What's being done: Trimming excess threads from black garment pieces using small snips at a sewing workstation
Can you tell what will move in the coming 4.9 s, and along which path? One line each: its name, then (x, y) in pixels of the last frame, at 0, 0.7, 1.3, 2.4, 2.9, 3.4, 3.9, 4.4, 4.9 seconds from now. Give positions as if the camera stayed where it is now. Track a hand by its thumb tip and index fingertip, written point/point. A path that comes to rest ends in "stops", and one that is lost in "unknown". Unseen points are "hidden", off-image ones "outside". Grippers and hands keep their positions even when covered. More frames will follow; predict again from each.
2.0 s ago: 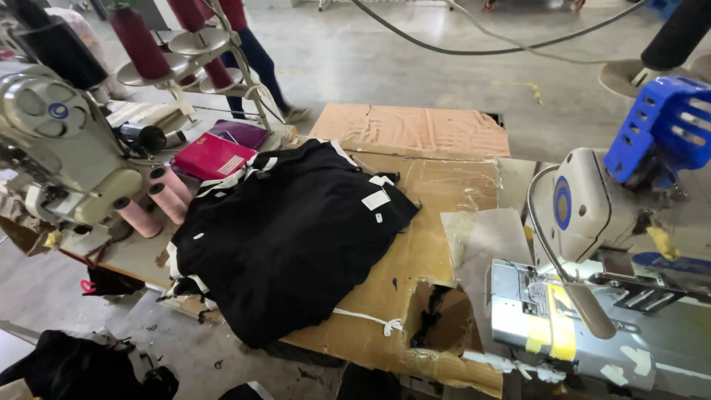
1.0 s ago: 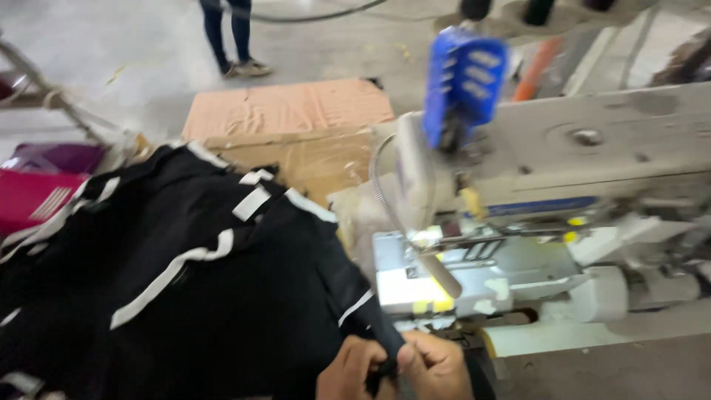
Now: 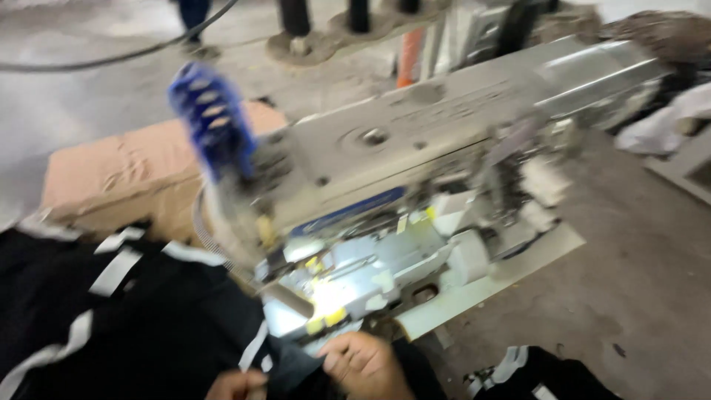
black shirt with white trim: (161, 333) (126, 384) (153, 360) (187, 372) (179, 366) (175, 358) (199, 382) (227, 375) (214, 391)
left hand: (258, 392)/(259, 374) (252, 398)/(255, 377) (238, 369)/(246, 366) (275, 253)/(277, 253) (277, 253)/(277, 242) (262, 239)/(247, 231) outside outside outside
right hand: (326, 356)/(321, 356) (324, 347)/(317, 340) (315, 393)/(303, 379) (339, 326)/(323, 333) (323, 364)/(328, 375) (316, 338)/(345, 366) (313, 399)/(315, 398) outside outside

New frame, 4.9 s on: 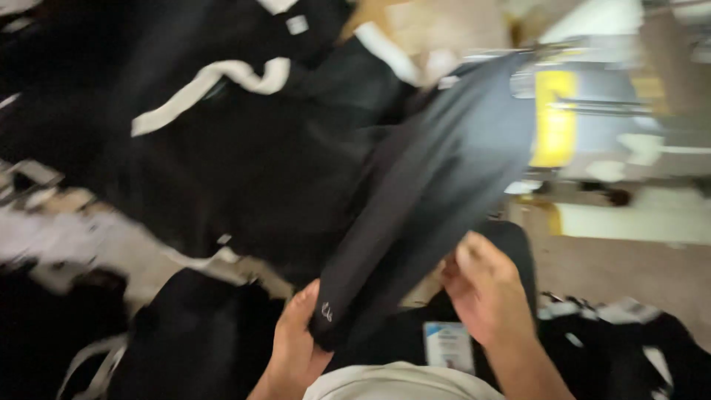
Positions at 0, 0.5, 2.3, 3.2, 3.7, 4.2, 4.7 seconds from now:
black shirt with white trim: (333, 178) (348, 174) (370, 107) (378, 172) (379, 180) (382, 189) (390, 199)
left hand: (313, 285)/(333, 280) (382, 299)/(365, 313) (180, 110)/(188, 105) (356, 290)/(369, 275) (357, 314)/(374, 296) (366, 325)/(385, 309) (376, 345)/(387, 327)
right hand: (461, 248)/(446, 247) (489, 195)/(486, 181) (479, 185)/(484, 171) (491, 184)/(486, 176) (514, 186)/(486, 187) (434, 217)/(446, 200) (447, 227)/(450, 189)

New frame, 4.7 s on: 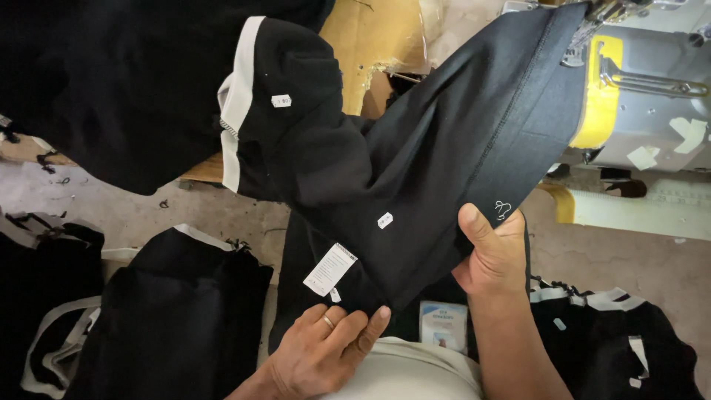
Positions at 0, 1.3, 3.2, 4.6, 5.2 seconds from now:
black shirt with white trim: (400, 172) (498, 150) (401, 176) (433, 166) (441, 96)
left hand: (373, 327)/(386, 310) (561, 286)/(543, 298) (302, 302)/(288, 282) (462, 146)/(458, 110) outside
right hand: (465, 208)/(468, 166) (657, 81)/(583, 69) (492, 211)/(464, 187) (538, 175)/(514, 173) (505, 163)/(500, 161)

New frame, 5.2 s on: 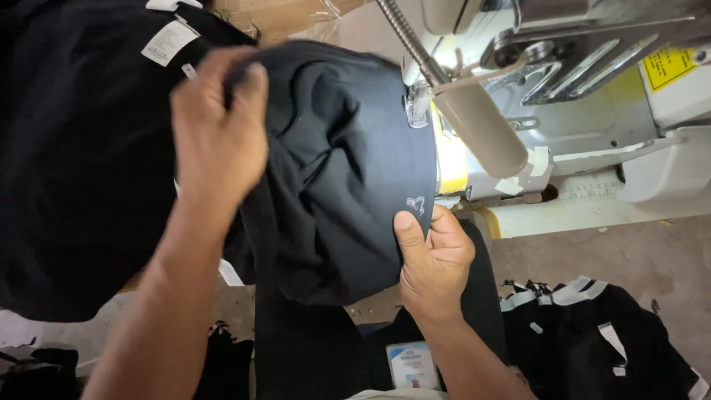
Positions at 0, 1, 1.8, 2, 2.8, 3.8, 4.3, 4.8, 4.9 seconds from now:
black shirt with white trim: (322, 178) (305, 237) (320, 204) (323, 199) (332, 194) (325, 216) (322, 205) (344, 226) (341, 226)
left hand: (254, 74)/(264, 58) (110, 343)/(116, 315) (322, 354)/(311, 322) (366, 322)/(352, 288) (414, 296)/(405, 276) (255, 159)/(266, 187) (287, 144)/(279, 189) (360, 165)/(332, 207) (365, 165)/(316, 201)
right hand: (402, 216)/(403, 211) (403, 212)/(405, 207) (414, 211)/(412, 199) (416, 212)/(413, 198) (413, 249)/(412, 246) (415, 167)/(401, 124) (445, 159)/(430, 138) (537, 70)/(562, 82) (546, 66)/(562, 90)

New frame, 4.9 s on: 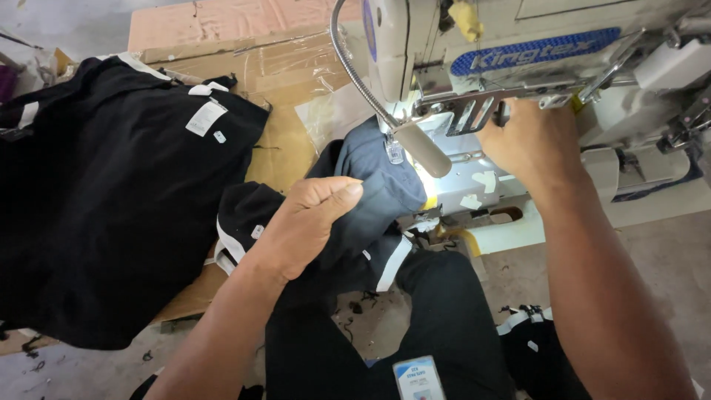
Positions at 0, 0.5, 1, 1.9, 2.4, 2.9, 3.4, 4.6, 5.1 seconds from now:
black shirt with white trim: (344, 228) (333, 230) (337, 245) (343, 220) (332, 206) (341, 225) (320, 200) stops
small metal thread snips: (502, 113) (543, 139) (461, 205) (470, 186) (469, 227) (441, 310) (480, 205) (441, 202) (448, 199)
left hand: (359, 185)/(326, 210) (365, 191)/(347, 205) (377, 218)/(379, 219) (343, 205)/(343, 200) (334, 239)/(347, 232) (382, 277)/(410, 295) (388, 175)/(405, 189) (398, 180)/(414, 204) (400, 185)/(414, 198)
right hand: (483, 115)/(498, 131) (542, 139)/(521, 114) (423, 202)/(424, 210) (442, 179)/(450, 191) (432, 211)/(434, 214) (430, 290)/(419, 282) (457, 212)/(461, 167) (423, 190)/(436, 184) (427, 182)/(434, 189)

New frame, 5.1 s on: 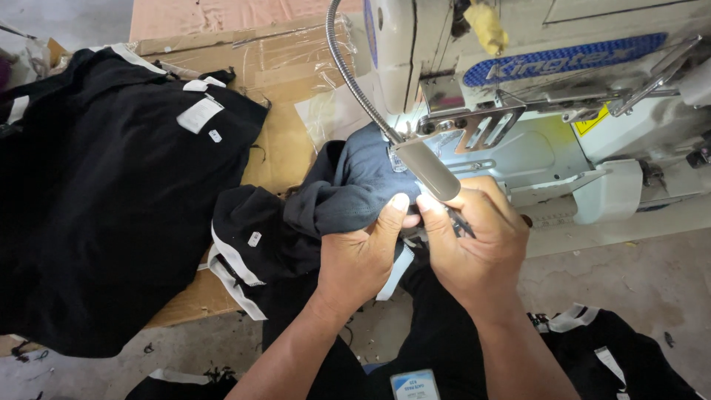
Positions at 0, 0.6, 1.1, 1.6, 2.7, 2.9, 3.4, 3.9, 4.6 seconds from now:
small metal thread snips: (453, 217) (446, 220) (448, 225) (450, 219) (442, 244) (506, 216) (446, 223) (441, 218) (454, 224)
left hand: (401, 198)/(417, 212) (399, 193)/(410, 227) (398, 194)/(409, 226) (397, 197)/(414, 220) (413, 200)/(413, 204) (394, 200)/(410, 204) (393, 198)/(406, 224) (393, 199)/(405, 215) (413, 266)/(385, 269)
right hand: (431, 196)/(438, 204) (424, 201)/(436, 197) (419, 199)/(428, 201) (427, 201)/(442, 202) (448, 193)/(446, 187) (509, 181)/(504, 178) (422, 209)/(440, 205) (422, 204)/(439, 193) (440, 213)/(443, 219)

